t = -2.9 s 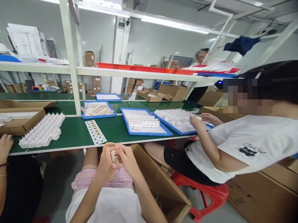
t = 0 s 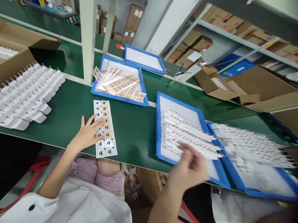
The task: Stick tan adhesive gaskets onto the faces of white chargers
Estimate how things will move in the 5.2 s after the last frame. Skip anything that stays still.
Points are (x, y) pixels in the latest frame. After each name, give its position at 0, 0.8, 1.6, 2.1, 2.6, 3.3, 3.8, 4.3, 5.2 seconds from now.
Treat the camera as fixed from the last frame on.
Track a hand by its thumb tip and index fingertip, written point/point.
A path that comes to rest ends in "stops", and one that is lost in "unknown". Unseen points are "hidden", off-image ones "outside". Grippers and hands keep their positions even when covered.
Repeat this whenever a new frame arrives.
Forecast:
white charger: (39, 117) (39, 117) (37, 118) (34, 138) (120, 166) (141, 186) (132, 184) (130, 175) (132, 179)
tan adhesive gasket: (108, 134) (109, 136) (115, 150) (115, 155) (145, 168) (181, 182) (161, 170) (145, 175) (134, 179)
left hand: (105, 135)/(107, 122) (107, 139)/(110, 130) (43, 122)/(35, 111) (40, 137)/(36, 130) (123, 181)/(117, 159) (146, 203)/(139, 176) (138, 179)/(139, 181) (136, 190)/(138, 169) (135, 192)/(139, 171)
right hand: (182, 149)/(177, 143) (113, 133)/(111, 137) (116, 155)/(117, 157) (117, 159)/(118, 162) (141, 169)/(137, 178) (173, 183)/(164, 192) (159, 176)/(153, 179) (150, 172)/(151, 187) (140, 183)/(138, 193)

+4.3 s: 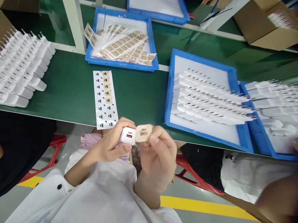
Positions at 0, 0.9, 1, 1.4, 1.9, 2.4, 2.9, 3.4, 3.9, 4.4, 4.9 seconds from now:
white charger: (129, 136) (129, 137) (129, 137) (128, 136) (127, 133) (125, 132) (119, 129) (120, 131) (119, 130) (121, 133) (121, 133)
tan adhesive gasket: (144, 133) (132, 139) (132, 139) (131, 138) (128, 134) (125, 133) (119, 130) (120, 131) (120, 130) (122, 133) (122, 133)
left hand: (134, 148)/(138, 130) (131, 148)/(138, 131) (132, 150)/(138, 131) (131, 149)/(137, 130) (127, 138)/(134, 127) (117, 138)/(132, 128) (104, 143)/(123, 124) (115, 150)/(125, 125) (106, 135)/(123, 126) (114, 132)/(124, 133) (113, 124)/(124, 131)
right hand: (150, 129)/(151, 144) (139, 142)/(137, 151) (138, 142)/(136, 151) (137, 141)/(136, 150) (130, 138)/(131, 146) (124, 133)/(128, 140) (121, 126)/(126, 137) (124, 120)/(129, 135) (122, 133)/(126, 139) (118, 139)/(128, 145) (121, 141)/(125, 140)

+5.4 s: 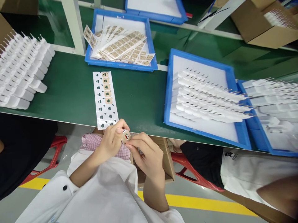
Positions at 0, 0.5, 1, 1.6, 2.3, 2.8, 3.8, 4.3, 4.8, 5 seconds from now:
white charger: (125, 136) (126, 137) (125, 137) (126, 138) (127, 139) (126, 137) (128, 142) (118, 131) (129, 135) (136, 143)
tan adhesive gasket: (126, 136) (126, 137) (126, 137) (126, 138) (127, 139) (126, 137) (141, 132) hidden hidden hidden
left hand: (120, 125)/(127, 134) (121, 124)/(126, 135) (123, 125)/(126, 136) (121, 123)/(126, 137) (121, 122)/(127, 138) (121, 120)/(126, 136) (121, 133)/(129, 140) (97, 134)/(116, 124) (114, 132)/(127, 123) (122, 139)/(134, 127)
right hand: (128, 141)/(125, 145) (127, 144)/(124, 146) (128, 142)/(126, 147) (124, 145)/(123, 147) (126, 145)/(122, 149) (125, 144)/(122, 145) (150, 128)/(146, 132) (164, 141)/(164, 141) (137, 146)/(135, 144) (126, 148)/(132, 133)

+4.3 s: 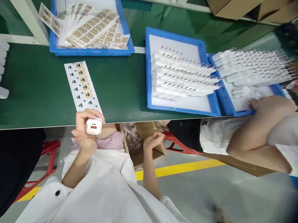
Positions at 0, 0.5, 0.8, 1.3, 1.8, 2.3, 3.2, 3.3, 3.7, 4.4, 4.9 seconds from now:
white charger: (94, 126) (109, 128) (119, 134) outside (272, 85) hidden hidden hidden hidden hidden hidden
white charger: (3, 93) (3, 93) (3, 93) (3, 93) (3, 93) (3, 93) (3, 93) (3, 93) outside (77, 122) (97, 128)
tan adhesive gasket: (88, 95) (88, 95) (88, 95) (88, 95) (88, 95) (87, 96) (86, 98) (86, 98) (94, 104) (97, 114) (111, 124)
white gasket backing sheet: (84, 92) (84, 92) (84, 92) (84, 92) (84, 92) (84, 92) (82, 102) (81, 103) (80, 97) stops
left hand: (66, 136)/(94, 120) (88, 129)/(107, 116) (100, 134)/(116, 118) (116, 116)/(122, 117) (114, 112)/(118, 115) (87, 100)/(86, 85) (88, 102)/(88, 91) (88, 102)/(88, 90) (10, 107)/(20, 93) (86, 130)/(69, 117) (108, 128)/(102, 118)
right hand: (151, 124)/(151, 124) (127, 134)/(126, 134) (112, 141)/(115, 125) outside (286, 63)/(297, 57) (106, 98)/(98, 92) (90, 95)/(93, 101) (91, 96)/(94, 102) (98, 105)/(101, 110) (98, 115)/(104, 129) (115, 126)/(118, 139)

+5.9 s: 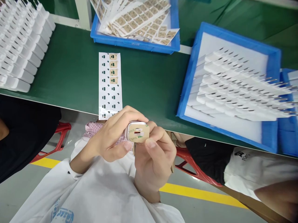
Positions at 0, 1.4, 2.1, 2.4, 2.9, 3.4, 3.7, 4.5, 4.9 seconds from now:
white charger: (136, 131) (136, 128) (136, 129) (139, 127) (143, 129) (146, 131) (151, 130) (278, 118) hidden
tan adhesive gasket: (138, 133) (135, 129) (135, 130) (137, 127) (140, 128) (142, 130) (148, 131) hidden hidden
left hand: (142, 149)/(151, 126) (128, 132)/(145, 125) (133, 147)/(145, 125) (132, 139)/(143, 122) (140, 122)/(145, 125) (145, 123)/(146, 127) (148, 129)/(154, 125) (109, 92)/(112, 85) (101, 91)/(103, 86)
right hand: (146, 135)/(146, 148) (144, 128)/(140, 138) (134, 117)/(146, 134) (136, 116)/(145, 132) (140, 131)/(146, 137) (142, 135)/(148, 139) (160, 128)/(152, 129) (270, 108)/(257, 110) outside/(292, 93)

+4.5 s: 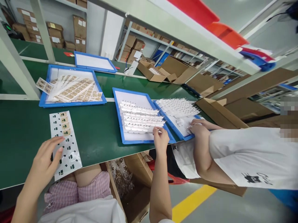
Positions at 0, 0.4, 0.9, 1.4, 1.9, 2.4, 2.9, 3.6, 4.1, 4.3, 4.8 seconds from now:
white charger: hidden hidden hidden hidden hidden outside outside outside outside outside (80, 187)
tan adhesive gasket: (67, 132) (67, 132) (66, 135) (65, 138) (65, 141) (79, 139) (80, 151) (80, 148) (81, 148) (82, 150) (82, 190)
white gasket backing sheet: (65, 143) (65, 143) (61, 149) (61, 154) (61, 157) (57, 156) stops
left hand: (62, 149)/(65, 140) (57, 147)/(59, 140) (67, 142)/(68, 129) (64, 143)/(65, 133) (63, 144)/(65, 133) (34, 141)/(32, 129) outside outside outside (4, 172)/(4, 158) (85, 204)/(81, 175)
right hand: (154, 126)/(154, 127) (149, 123)/(151, 120) (68, 137)/(65, 133) (70, 138)/(67, 136) (70, 133)/(70, 138) (80, 137)/(84, 140) (82, 150)/(86, 148) (83, 150)/(90, 145) (83, 150)/(91, 145) (85, 152)/(93, 149) (91, 186)/(100, 192)

